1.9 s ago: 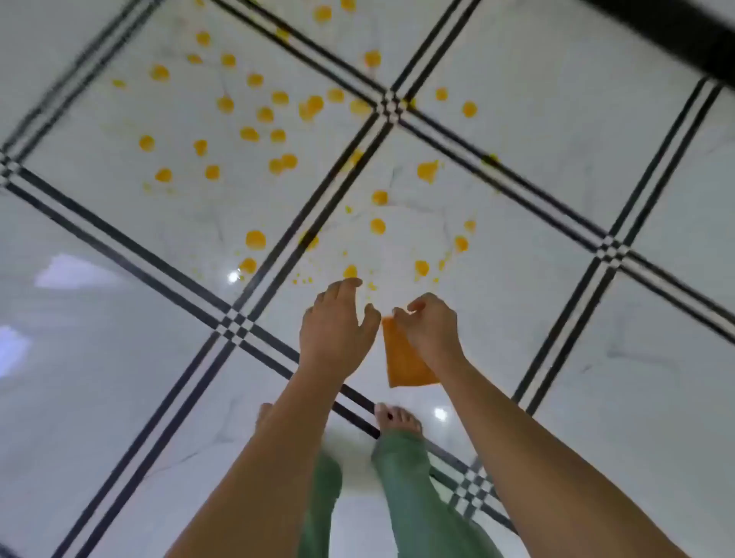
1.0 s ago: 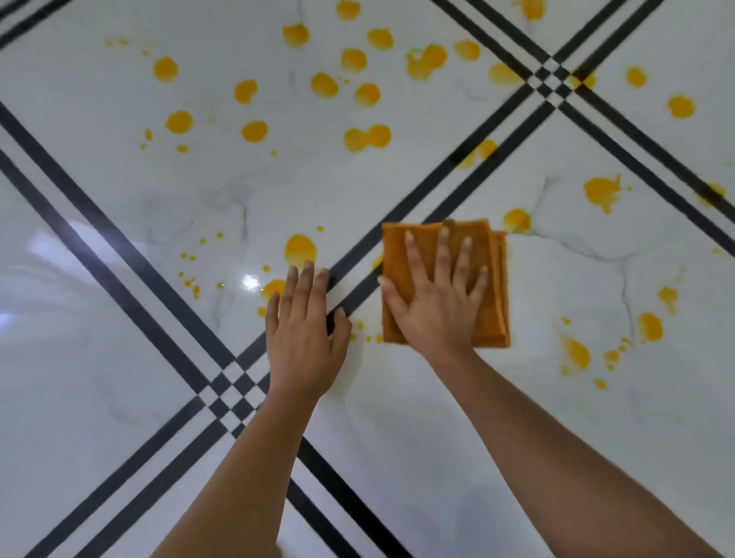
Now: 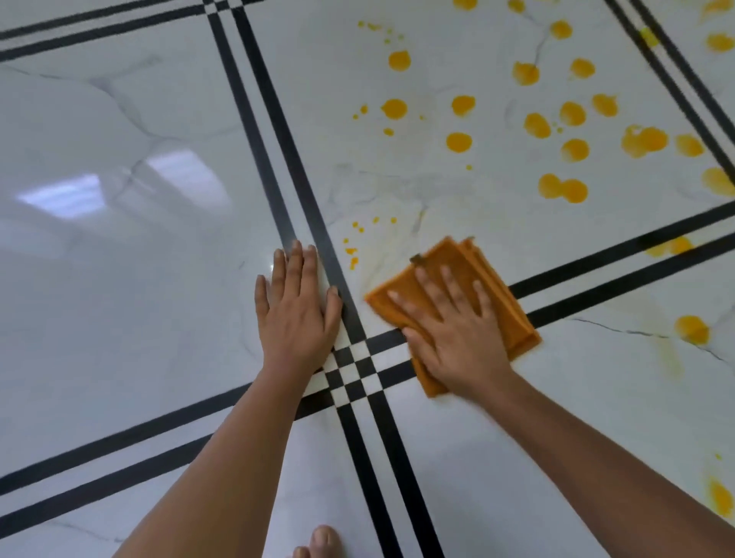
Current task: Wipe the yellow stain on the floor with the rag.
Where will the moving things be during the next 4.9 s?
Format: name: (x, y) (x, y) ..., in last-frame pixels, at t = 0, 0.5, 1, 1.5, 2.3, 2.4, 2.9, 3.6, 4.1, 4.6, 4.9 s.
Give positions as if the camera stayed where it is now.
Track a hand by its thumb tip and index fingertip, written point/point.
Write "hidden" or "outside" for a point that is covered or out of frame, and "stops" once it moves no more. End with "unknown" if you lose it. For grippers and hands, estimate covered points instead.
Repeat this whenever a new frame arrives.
folded orange rag: (451, 315) (409, 243) (420, 287) (598, 396) outside outside outside outside outside outside outside
left hand: (332, 287)/(305, 245) (307, 300)/(280, 257) (352, 323)/(329, 274) (474, 349)/(459, 294) (638, 360)/(630, 303) (646, 363)/(639, 308) (678, 413)/(673, 358) outside outside outside outside
right hand: (407, 327)/(395, 288) (361, 246)/(360, 207) (372, 298)/(368, 251) (535, 394)/(534, 345) (717, 380)/(734, 344) (703, 361)/(722, 326) (689, 492)/(706, 453) outside outside outside outside

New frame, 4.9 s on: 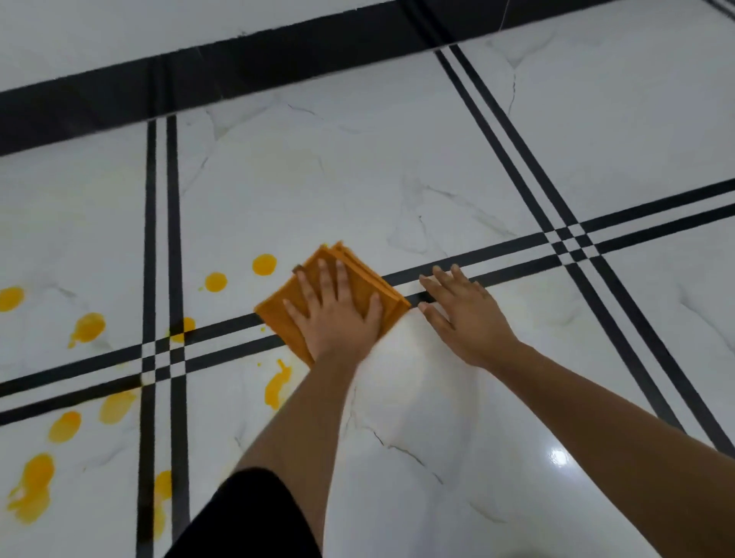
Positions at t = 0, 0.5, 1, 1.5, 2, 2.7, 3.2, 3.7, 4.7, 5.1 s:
folded orange rag: (332, 305) (323, 320) (249, 289) (221, 348) (259, 432) outside outside outside outside outside
left hand: (376, 292)/(337, 260) (368, 333)/(354, 287) (292, 281)/(263, 243) (267, 328)/(230, 296) (315, 420)/(273, 373) (166, 522)/(106, 502) outside outside outside outside
right hand: (422, 301)/(421, 271) (380, 280)/(386, 252) (321, 264)/(327, 238) (291, 293)/(293, 264) (301, 350)/(301, 315) (199, 443)/(198, 401) (124, 523)/(148, 486) outside/(7, 540) outside outside

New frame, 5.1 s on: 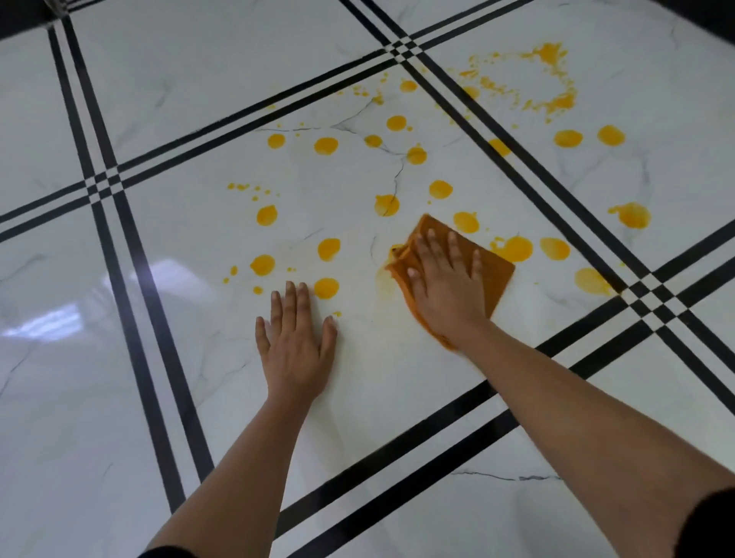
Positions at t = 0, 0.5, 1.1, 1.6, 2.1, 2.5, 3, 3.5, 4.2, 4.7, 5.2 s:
folded orange rag: (449, 278) (387, 260) (318, 257) (262, 270) (278, 249) (270, 248) (344, 246) (395, 250) (393, 246) (431, 219) (478, 229)
left hand: (328, 319)/(298, 283) (279, 296)/(246, 265) (218, 307)/(190, 283) (220, 305)/(192, 286) (220, 305)/(184, 282) (231, 314)/(201, 290) (289, 297)/(256, 269) (361, 270)/(325, 241) (435, 238)/(396, 202) (479, 213)/(438, 176) (533, 221)/(485, 189)
right hand: (413, 265)/(420, 230) (349, 256)/(343, 234) (277, 260)/(276, 238) (225, 289)/(220, 270) (238, 260)/(240, 235) (230, 265)/(227, 237) (310, 265)/(301, 246) (366, 260)/(346, 237) (482, 194)/(460, 180) (525, 187)/(499, 174) (581, 181)/(550, 176)

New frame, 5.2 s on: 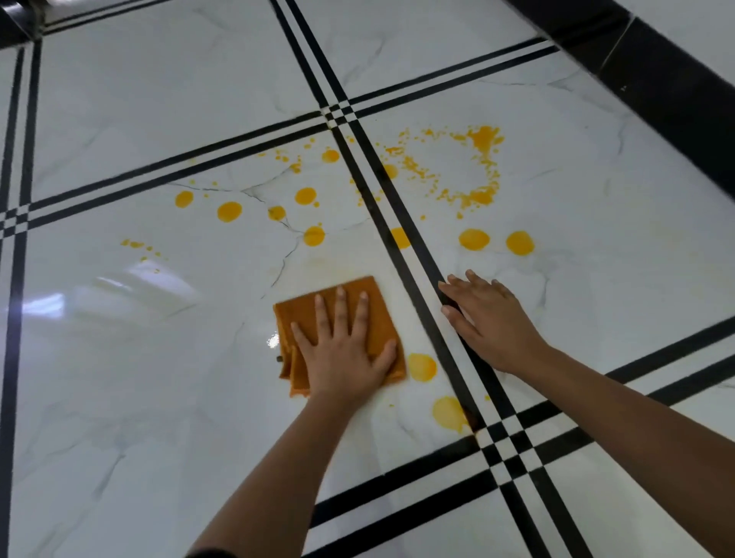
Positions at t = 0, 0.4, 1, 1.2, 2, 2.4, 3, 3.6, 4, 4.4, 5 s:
folded orange rag: (340, 336) (388, 384) (409, 355) (437, 377) (484, 343) (486, 351) (456, 357) (479, 356) (516, 358) (540, 358) (512, 316)
left hand: (396, 337)/(363, 289) (450, 391)/(416, 333) (470, 351)/(429, 303) (497, 390)/(470, 328) (546, 373)/(535, 311) (540, 389)/(545, 328) (517, 381)/(497, 317) (408, 347)/(388, 297) (430, 339)/(417, 293) (440, 353)/(429, 305) (435, 338)/(420, 287)
right hand: (447, 306)/(439, 282) (481, 322)/(470, 293) (527, 340)/(516, 306) (547, 349)/(540, 315) (578, 349)/(588, 312) (577, 350)/(580, 317) (558, 352)/(563, 316) (442, 357)/(435, 312) (483, 354)/(474, 317) (512, 355)/(500, 319) (543, 288)/(522, 285)

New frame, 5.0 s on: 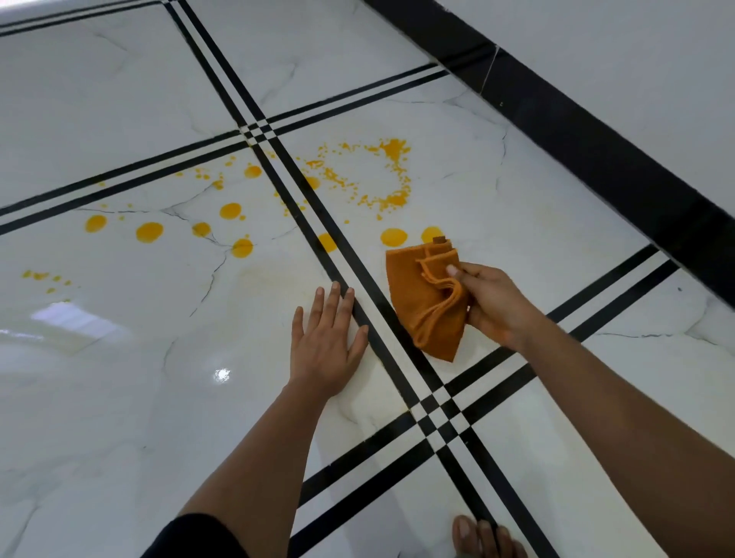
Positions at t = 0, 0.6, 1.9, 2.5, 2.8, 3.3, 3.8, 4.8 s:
folded orange rag: (427, 297) (452, 311) (394, 253) (361, 276) (344, 293) (296, 289) (274, 297) (104, 328)
left hand: (364, 326)/(348, 284) (375, 303)/(361, 267) (300, 282)/(286, 248) (274, 298)/(259, 263) (264, 305)/(248, 269) (206, 337)/(193, 300) (193, 341)/(175, 302) (144, 323)/(99, 293)
right hand: (447, 269)/(432, 269) (414, 316)/(421, 275) (364, 250)/(362, 224) (329, 286)/(322, 255) (314, 308)/(303, 273) (252, 301)/(254, 264) (271, 311)/(270, 277) (182, 315)/(184, 283)

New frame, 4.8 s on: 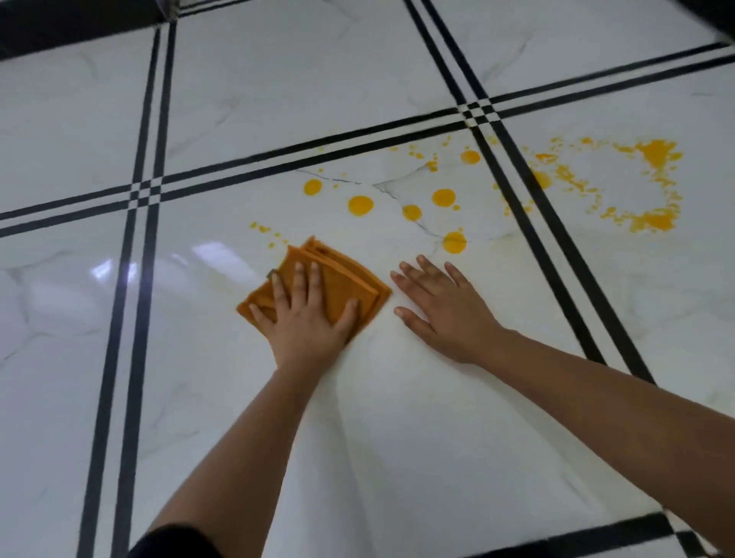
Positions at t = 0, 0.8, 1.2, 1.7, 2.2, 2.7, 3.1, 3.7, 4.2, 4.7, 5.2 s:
folded orange rag: (315, 296) (246, 252) (280, 303) (295, 171) hidden hidden hidden hidden hidden hidden (625, 44)
left hand: (353, 300)/(313, 259) (281, 252)/(247, 220) (261, 279)/(236, 282) (261, 156)/(249, 165) unknown
right hand: (402, 306)/(393, 267) (333, 277)/(333, 247) (372, 314)/(378, 289) (397, 174)/(442, 99) unknown

